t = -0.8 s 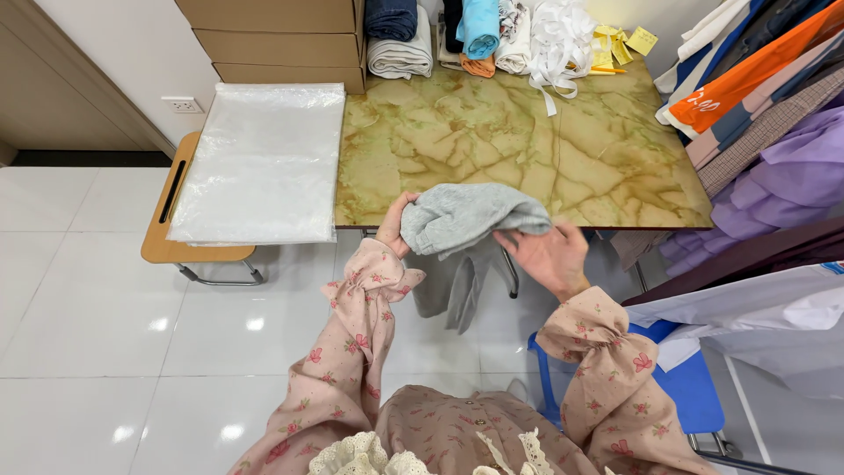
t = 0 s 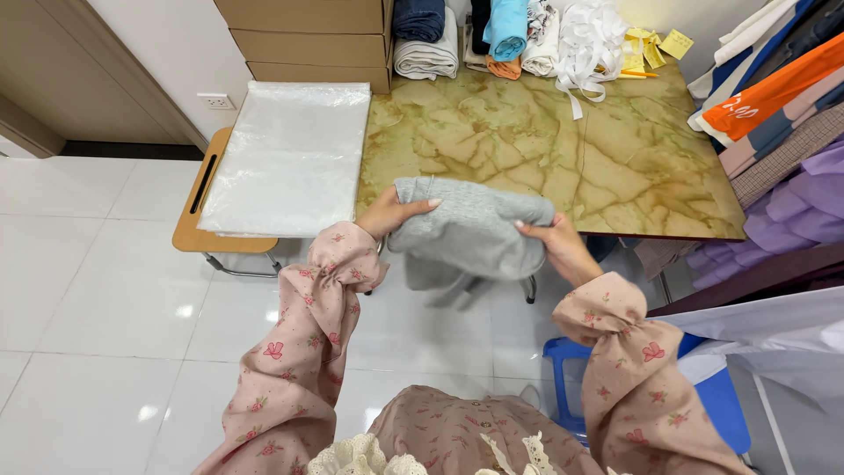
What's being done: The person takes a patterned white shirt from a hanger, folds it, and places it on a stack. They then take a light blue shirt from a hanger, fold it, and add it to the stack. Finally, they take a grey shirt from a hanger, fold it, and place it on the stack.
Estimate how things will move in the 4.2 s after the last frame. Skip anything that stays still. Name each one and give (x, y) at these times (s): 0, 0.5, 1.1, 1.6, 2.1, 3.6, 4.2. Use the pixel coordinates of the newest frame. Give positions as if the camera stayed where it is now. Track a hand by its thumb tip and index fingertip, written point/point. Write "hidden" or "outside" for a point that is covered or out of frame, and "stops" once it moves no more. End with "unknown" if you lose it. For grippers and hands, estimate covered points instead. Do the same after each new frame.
grey garment: (470, 232) (486, 223) (508, 218) (506, 231) (498, 193) (489, 187) (484, 145)
left hand: (439, 208)/(435, 196) (429, 182)/(417, 169) (448, 210)/(410, 154) (424, 214)/(453, 199) (447, 156)/(460, 159) (463, 150)/(462, 127) (465, 135)/(459, 116)
right hand: (510, 225)/(514, 207) (541, 197)/(549, 188) (582, 198)/(608, 164) (571, 220)/(572, 210) (608, 156)/(567, 162) (516, 149)/(512, 129) (522, 122)/(520, 95)

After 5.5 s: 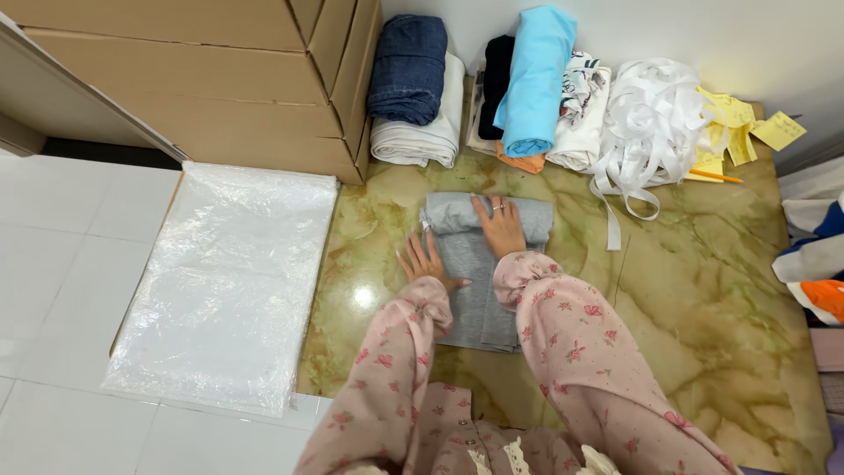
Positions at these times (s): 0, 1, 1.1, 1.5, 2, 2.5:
grey garment: (475, 261) (475, 267) (473, 265) (475, 275) (467, 289) (469, 302)
left hand: (467, 285)/(428, 228) (459, 252)/(466, 201) (445, 246)/(469, 205) (437, 264)/(449, 247) (441, 279)/(445, 234) (454, 331)/(443, 281)
right hand: (485, 215)/(472, 197) (517, 242)/(511, 226) (520, 247)/(511, 226) (527, 262)/(526, 246) (501, 296)/(492, 260) (493, 315)/(493, 272)

